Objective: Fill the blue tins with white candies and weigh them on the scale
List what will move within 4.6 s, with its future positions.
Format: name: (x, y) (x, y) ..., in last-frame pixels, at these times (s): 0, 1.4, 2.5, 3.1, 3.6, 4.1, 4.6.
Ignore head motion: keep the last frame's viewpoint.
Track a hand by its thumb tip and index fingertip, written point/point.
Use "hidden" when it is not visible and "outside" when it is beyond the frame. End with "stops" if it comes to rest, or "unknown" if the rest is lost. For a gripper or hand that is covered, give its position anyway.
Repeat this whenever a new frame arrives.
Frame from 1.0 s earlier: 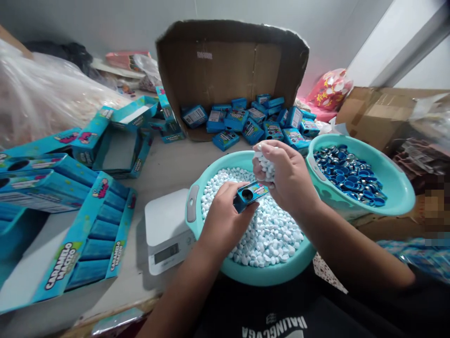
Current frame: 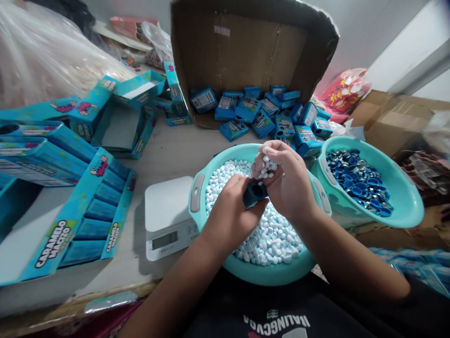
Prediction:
blue candy tin: (255, 193) (259, 190) (161, 196) stops
left hand: (263, 199)/(264, 190) (262, 195)/(262, 185) (75, 224)/(54, 176) (73, 210)/(81, 174) (48, 197)/(116, 171) (74, 189)/(135, 171) (115, 208)/(127, 176)
right hand: (265, 149)/(265, 156) (283, 175)/(276, 179) (262, 205)/(259, 204) (263, 195)/(261, 195) (182, 180)/(186, 183) unknown

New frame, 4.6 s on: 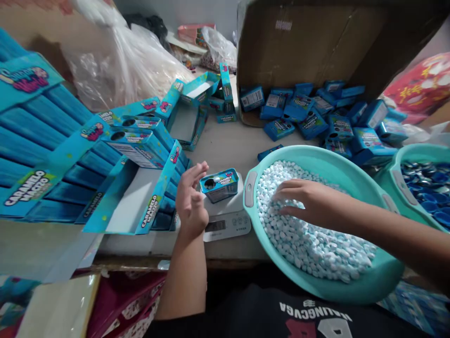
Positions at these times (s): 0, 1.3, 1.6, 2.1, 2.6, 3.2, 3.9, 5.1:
blue candy tin: (220, 185) (220, 185) (220, 185) (220, 185) (217, 183) (231, 175) (237, 167) (209, 176)
left hand: (196, 191)/(202, 165) (182, 190)/(202, 168) (166, 195)/(187, 167) (167, 187)/(193, 169) (231, 190)/(219, 171) (238, 184)/(238, 159) (249, 186)/(272, 169) (218, 180)/(199, 157)
right hand: (279, 207)/(270, 202) (212, 181)/(193, 177) (275, 196)/(266, 193) (287, 224)/(280, 216) (298, 209)/(291, 206) (307, 202)/(298, 199) (310, 199)/(302, 197) (300, 225)/(293, 212)

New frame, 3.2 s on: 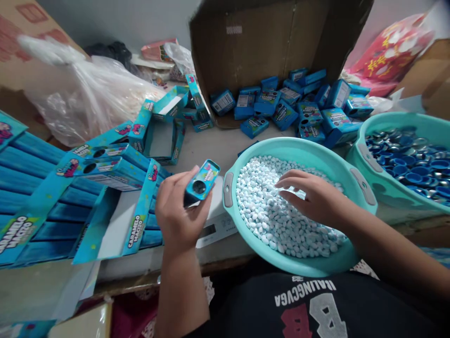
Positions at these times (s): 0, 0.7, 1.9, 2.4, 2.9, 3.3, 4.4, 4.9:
blue candy tin: (202, 183) (206, 174) (189, 187) stops
left hand: (212, 190)/(202, 168) (223, 189)/(239, 170) (198, 189)/(177, 171) (127, 195)/(168, 173) (114, 200)/(167, 173) (118, 199)/(167, 173) (125, 194)/(167, 174) (148, 194)/(164, 177)
right hand: (281, 192)/(275, 190) (284, 189)/(277, 188) (281, 215)/(274, 204) (280, 194)/(282, 195) (279, 192)/(282, 192) (278, 192)/(281, 193) (171, 174)/(177, 178) (288, 179)/(283, 173)

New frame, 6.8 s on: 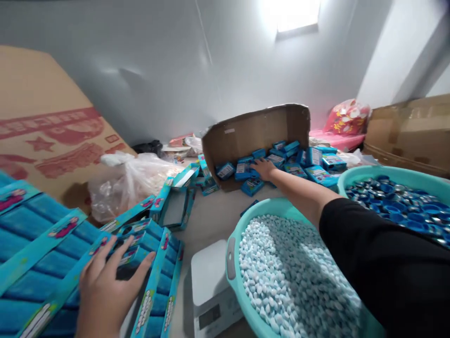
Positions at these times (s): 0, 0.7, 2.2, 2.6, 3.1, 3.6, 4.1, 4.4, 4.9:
blue candy tin: (259, 170) (232, 214) (264, 222) (265, 222) (270, 233) (268, 236) (268, 237) (267, 237) (270, 232)
handful of white candies: hidden hidden hidden (300, 248) (290, 208) (283, 213) (281, 216) (275, 221) hidden
right hand: (253, 174)/(249, 166) (271, 256)/(269, 222) (263, 245)/(266, 260) (284, 225)/(281, 234) (284, 187)/(281, 192) (280, 191)/(277, 195) (279, 196)/(276, 200) (273, 199)/(274, 210) (286, 200)/(282, 209)

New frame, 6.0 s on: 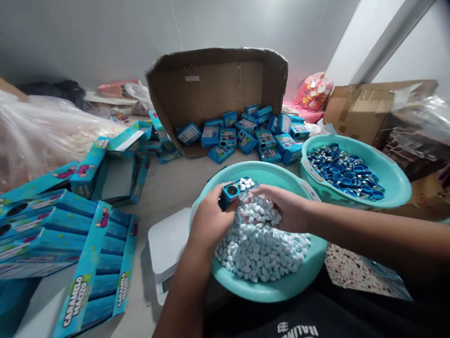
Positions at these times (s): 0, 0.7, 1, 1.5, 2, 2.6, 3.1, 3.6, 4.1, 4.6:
blue candy tin: (234, 193) (232, 198) (231, 198) (234, 196) (233, 197) (236, 196) (236, 195) (239, 195) (239, 196) (236, 203)
handful of white candies: (259, 209) (246, 167) (242, 171) hidden hidden hidden hidden hidden hidden hidden
handful of white candies: hidden hidden hidden hidden hidden hidden hidden hidden (261, 212) (243, 170)
left hand: (238, 200)/(236, 187) (240, 203)/(239, 189) (241, 203)/(239, 189) (241, 202)/(236, 192) (240, 204)/(239, 189) (241, 203)/(239, 189) (241, 203)/(240, 188) (241, 203)/(238, 189) (241, 204)/(240, 188) (242, 207)/(244, 195)
right hand: (249, 191)/(246, 199) (242, 139)/(243, 156) (240, 140)/(241, 158) (229, 163)/(221, 167) (244, 187)/(241, 196) (242, 178)/(240, 172) (247, 199)/(234, 193) (258, 260)/(258, 227) (252, 221)/(252, 219) (231, 157)/(236, 166)

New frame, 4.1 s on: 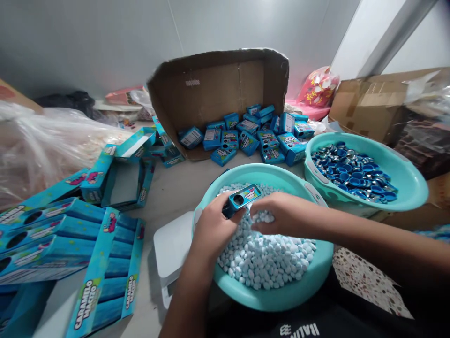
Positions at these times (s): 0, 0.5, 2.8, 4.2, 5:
blue candy tin: (241, 200) (237, 208) (238, 198) (230, 192) (164, 245)
handful of white candies: (263, 217) (242, 176) hidden hidden hidden
left hand: (243, 208)/(241, 192) (244, 211)/(246, 199) (251, 212)/(240, 202) (238, 201)/(223, 181) (165, 251)/(149, 235)
right hand: (254, 227)/(254, 224) (229, 164)/(235, 171) unknown

